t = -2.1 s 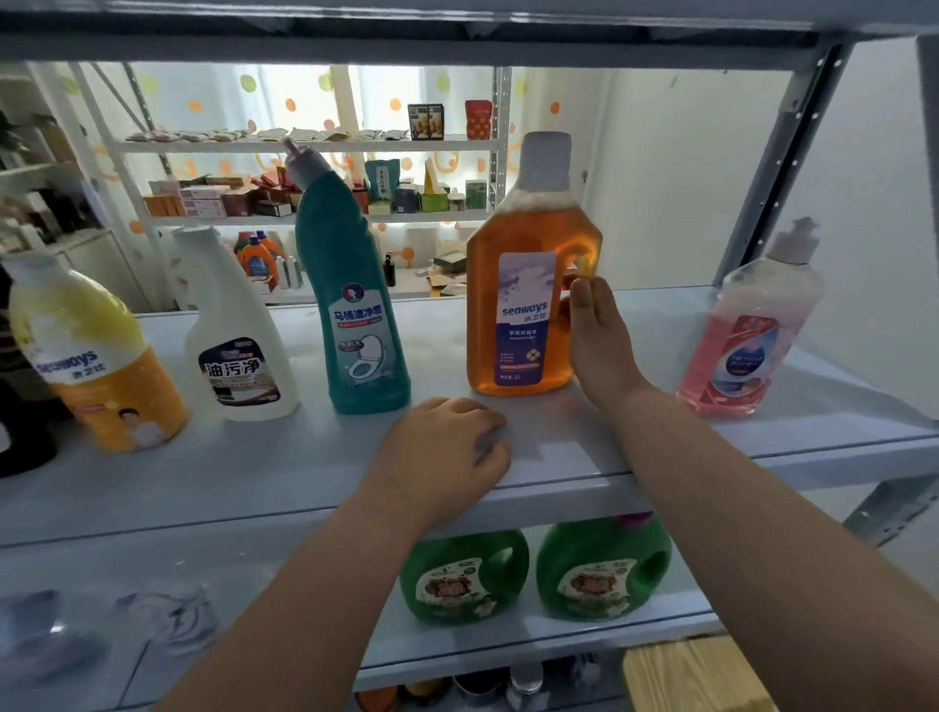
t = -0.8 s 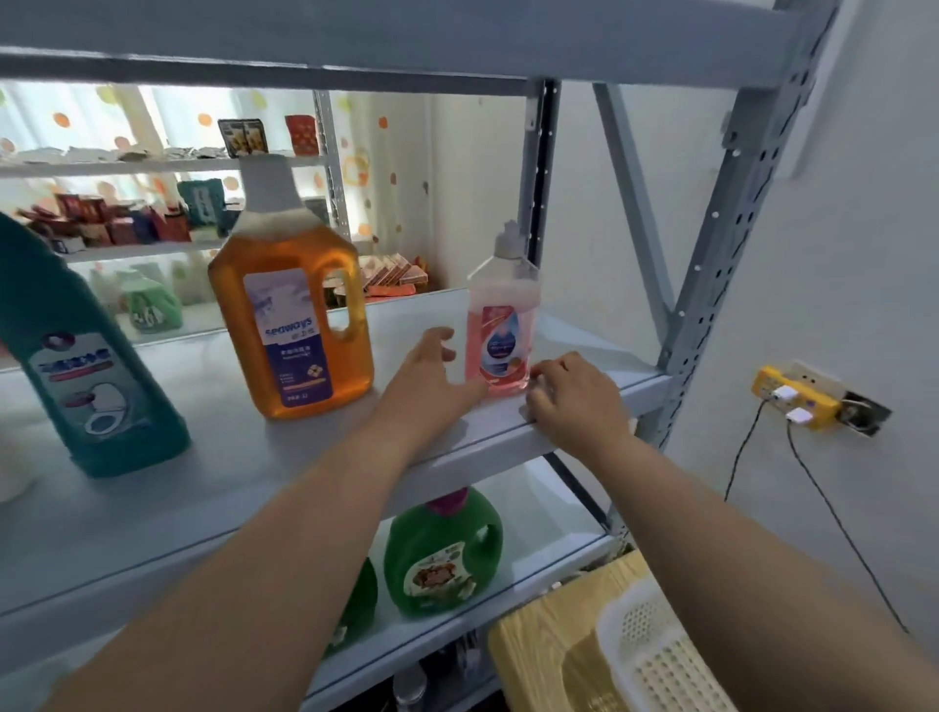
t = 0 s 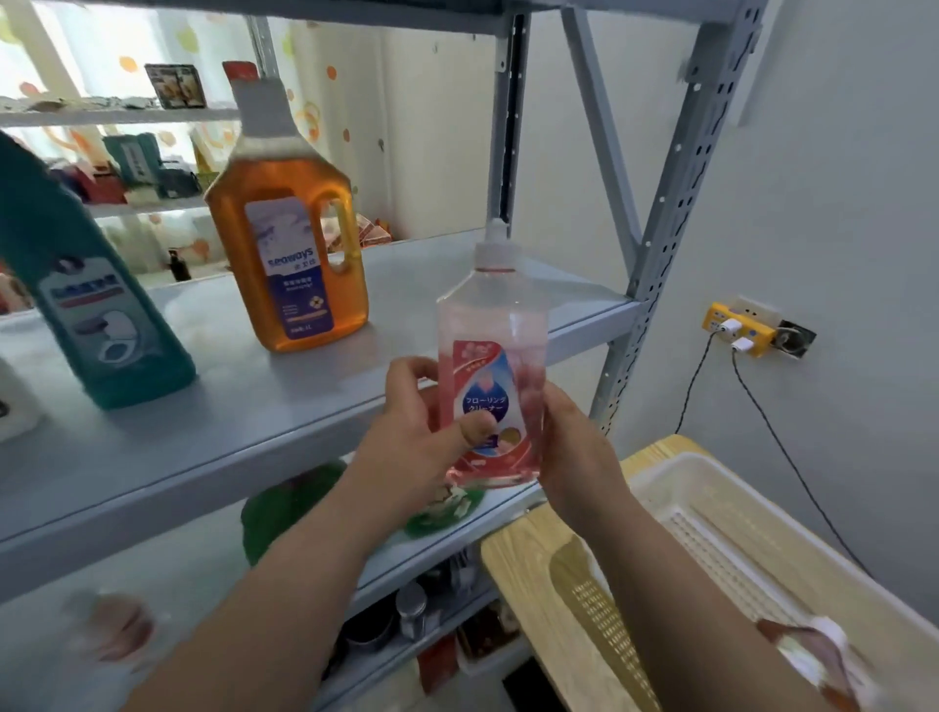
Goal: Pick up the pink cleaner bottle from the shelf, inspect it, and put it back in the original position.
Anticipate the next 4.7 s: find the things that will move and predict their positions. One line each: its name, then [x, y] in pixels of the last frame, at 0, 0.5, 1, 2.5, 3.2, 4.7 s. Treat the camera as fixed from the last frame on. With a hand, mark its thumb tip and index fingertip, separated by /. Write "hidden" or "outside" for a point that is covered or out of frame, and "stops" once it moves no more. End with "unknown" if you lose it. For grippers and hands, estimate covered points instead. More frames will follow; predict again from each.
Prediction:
pink cleaner bottle: [493, 374] [423, 564] [420, 546] [463, 603] [445, 638] [436, 631]
left hand: [496, 403]/[451, 363] [396, 601]/[391, 539] [417, 585]/[414, 539] [485, 666]/[442, 575] [466, 686]/[436, 596] [458, 682]/[423, 582]
right hand: [527, 385]/[487, 397] [446, 594]/[457, 538] [437, 572]/[440, 526] [489, 487]/[521, 522] [468, 520]/[487, 520] [469, 551]/[454, 502]

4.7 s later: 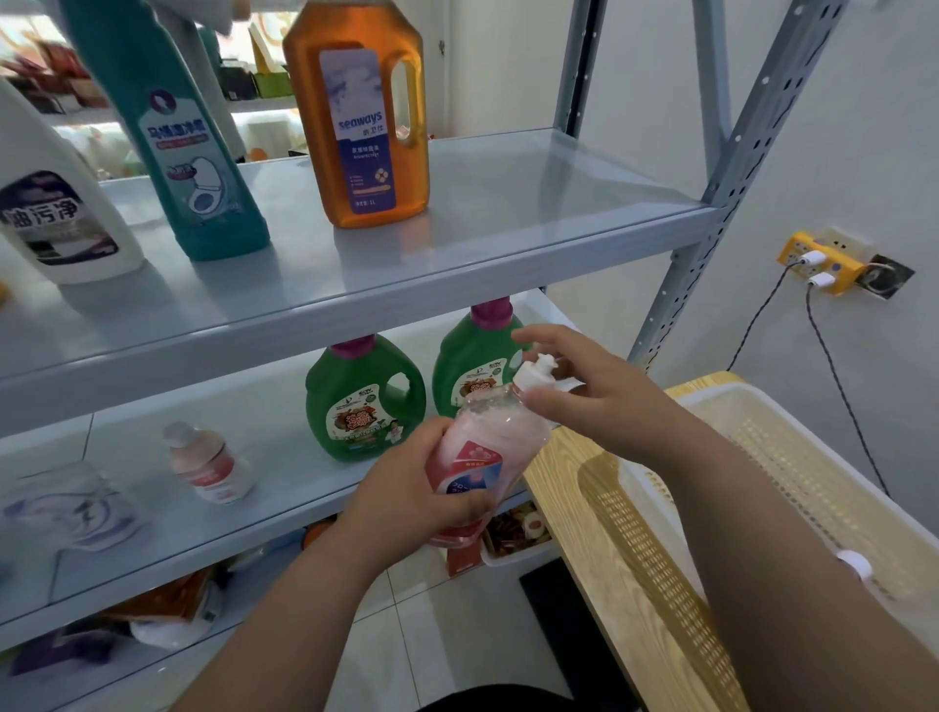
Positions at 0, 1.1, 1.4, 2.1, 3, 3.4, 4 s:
pink cleaner bottle: [486, 455] [467, 446] [470, 448] [474, 450] [484, 449] [450, 436] [458, 324]
left hand: [501, 500]/[475, 422] [472, 491]/[465, 419] [471, 500]/[463, 425] [478, 505]/[467, 430] [493, 503]/[473, 440] [413, 402]/[437, 408] [426, 309]/[457, 302]
right hand: [521, 394]/[508, 357] [545, 413]/[507, 384] [521, 404]/[533, 414] [520, 394]/[536, 403] [520, 373]/[538, 399] [485, 401]/[481, 366] [415, 388]/[504, 272]

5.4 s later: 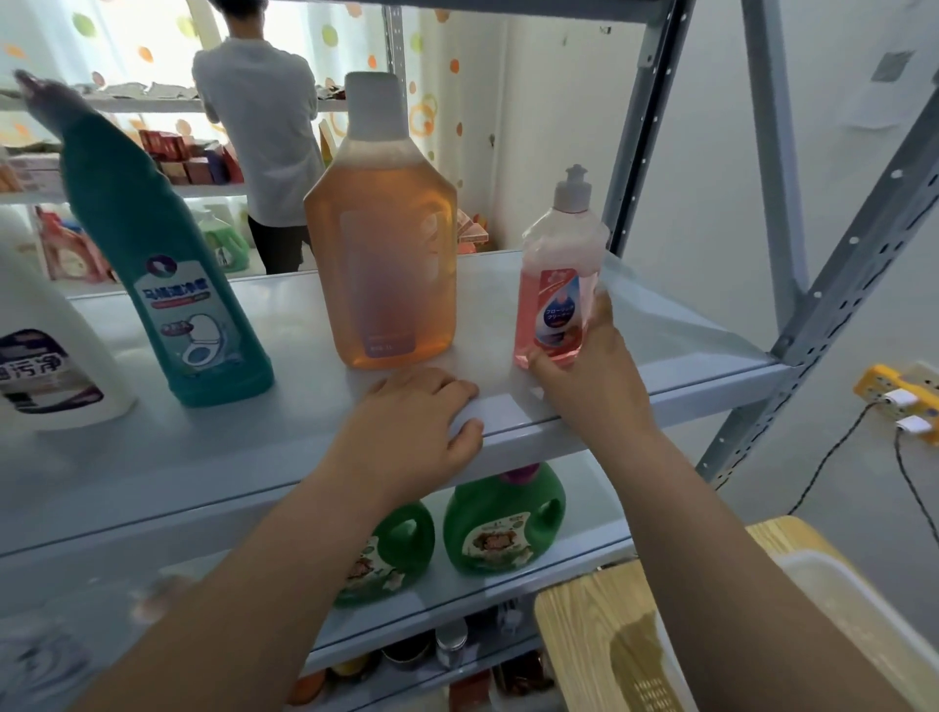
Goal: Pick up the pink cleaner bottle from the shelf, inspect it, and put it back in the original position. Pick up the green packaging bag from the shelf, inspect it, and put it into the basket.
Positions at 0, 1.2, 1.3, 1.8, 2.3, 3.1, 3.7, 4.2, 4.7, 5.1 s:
left hand: [476, 416]/[471, 386] outside outside unknown
right hand: [525, 351]/[587, 295] outside outside outside outside outside outside outside unknown

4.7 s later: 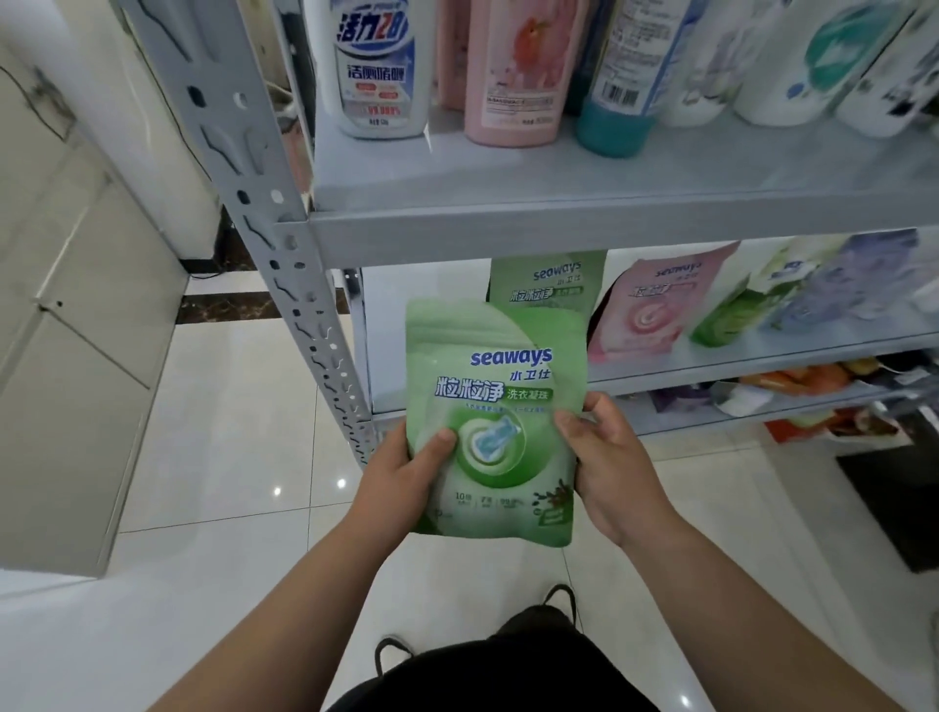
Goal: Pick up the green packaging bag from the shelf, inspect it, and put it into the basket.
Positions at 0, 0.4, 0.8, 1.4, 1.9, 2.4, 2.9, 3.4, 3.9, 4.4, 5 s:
green Seaways laundry pod bag: [493, 421] [543, 426] [557, 397] [586, 420] [539, 373] [618, 429] [907, 455] outside outside outside outside
left hand: [452, 431]/[451, 416] [517, 427]/[553, 448] [537, 426]/[559, 441] [577, 482]/[551, 461] [514, 425]/[503, 411] [621, 413]/[644, 448] [879, 404]/[911, 444] outside outside outside outside
right hand: [548, 412]/[549, 404] [564, 399]/[526, 433] [598, 401]/[586, 386] [628, 409]/[615, 378] [590, 435]/[581, 391] [692, 460]/[673, 448] outside outside outside outside outside

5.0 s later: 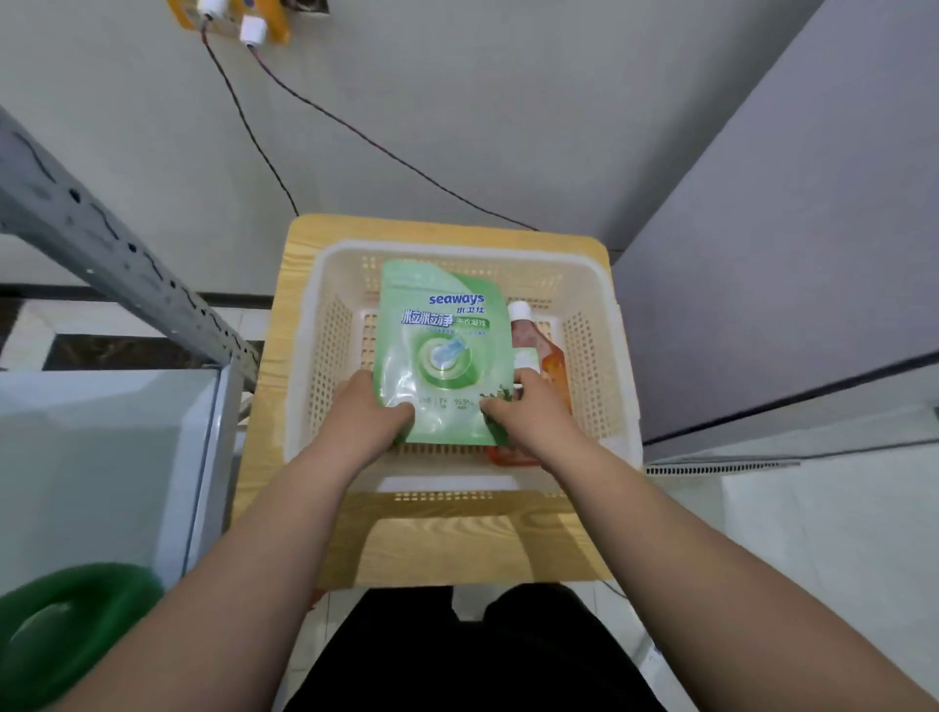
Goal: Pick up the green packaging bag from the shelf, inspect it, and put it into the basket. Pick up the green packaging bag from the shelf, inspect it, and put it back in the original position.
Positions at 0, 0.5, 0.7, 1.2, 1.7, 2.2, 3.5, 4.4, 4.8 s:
green Seaways laundry pod bag: [445, 354] [429, 386] [425, 382] [425, 382] [425, 382] hidden hidden hidden hidden
left hand: [405, 416]/[396, 402] [400, 429]/[377, 366] [405, 435]/[397, 385] [432, 593]/[380, 558] outside unknown
right hand: [480, 398]/[493, 389] [469, 420]/[464, 370] [461, 427]/[452, 380] [477, 535]/[444, 512] outside outside unknown

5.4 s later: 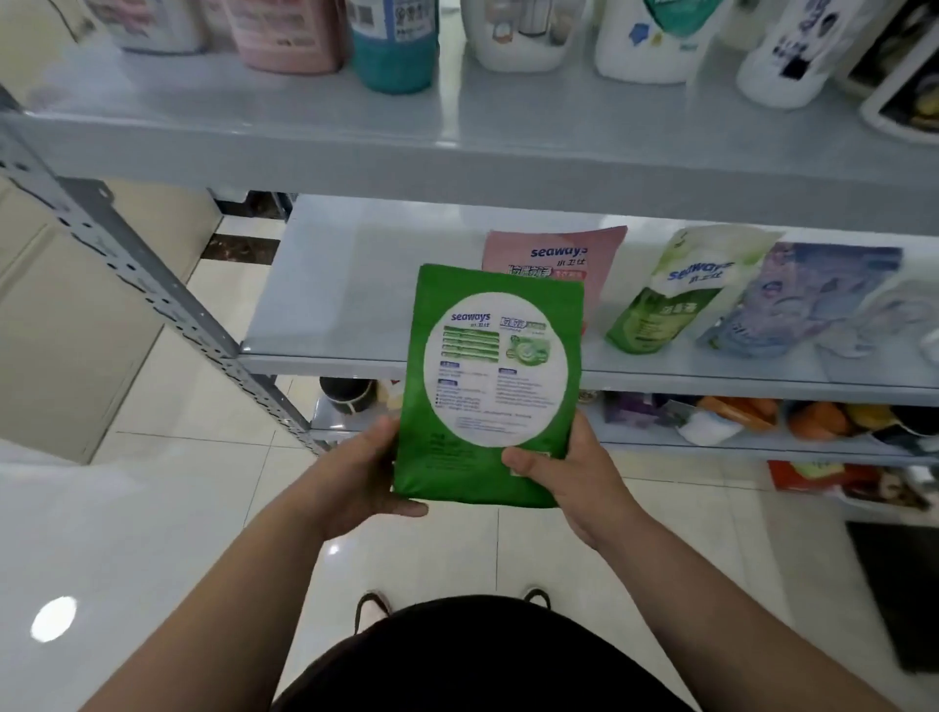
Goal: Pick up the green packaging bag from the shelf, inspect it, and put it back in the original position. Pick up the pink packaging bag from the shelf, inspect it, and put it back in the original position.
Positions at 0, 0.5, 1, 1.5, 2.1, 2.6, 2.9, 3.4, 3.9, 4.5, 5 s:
green Seaways laundry pod bag: [489, 385] [431, 385] [415, 387] [445, 369] [409, 355] [343, 365] [377, 311] [395, 280] [391, 287] [380, 275] [380, 275]
left hand: [410, 413]/[442, 419] [372, 467]/[388, 408] [371, 399]/[379, 405] [409, 412]/[435, 429] [372, 428]/[390, 410] [316, 432]/[332, 408] [342, 371]/[321, 352] [358, 316]/[356, 304] [359, 331]/[352, 326] [345, 357]/[335, 325] [421, 404]/[421, 379]
right hand: [499, 460]/[526, 399] [416, 472]/[461, 405] [429, 410]/[435, 387] [445, 438]/[461, 388] [443, 418]/[486, 365] [379, 419]/[429, 395] [411, 363]/[428, 352] [447, 313]/[452, 313] [442, 334]/[444, 331] [424, 357]/[441, 327] [484, 431]/[485, 419]

